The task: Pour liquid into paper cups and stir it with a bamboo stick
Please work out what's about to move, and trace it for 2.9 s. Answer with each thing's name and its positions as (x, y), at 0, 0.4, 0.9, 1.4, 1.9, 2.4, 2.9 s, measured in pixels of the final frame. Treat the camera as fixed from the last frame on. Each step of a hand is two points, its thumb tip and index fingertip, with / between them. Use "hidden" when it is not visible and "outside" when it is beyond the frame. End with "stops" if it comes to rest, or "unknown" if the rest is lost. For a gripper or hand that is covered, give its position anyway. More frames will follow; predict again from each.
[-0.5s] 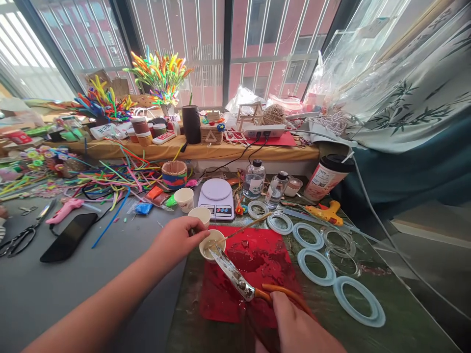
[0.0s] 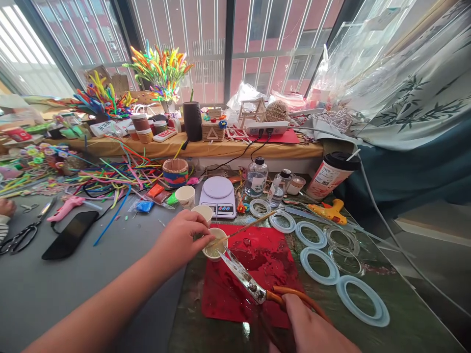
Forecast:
large scissors with orange-brown handles: hidden (342, 303) (428, 320) (429, 318) (432, 314) stops
bamboo stick: (246, 227) (246, 227) (246, 227) (246, 227) (248, 234) (244, 229) (242, 239)
left hand: (213, 236)/(210, 242) (190, 238)/(188, 241) (208, 257)/(190, 223) (218, 256)/(206, 226) (218, 257)/(209, 230) (213, 252)/(202, 231) (212, 253)/(203, 231)

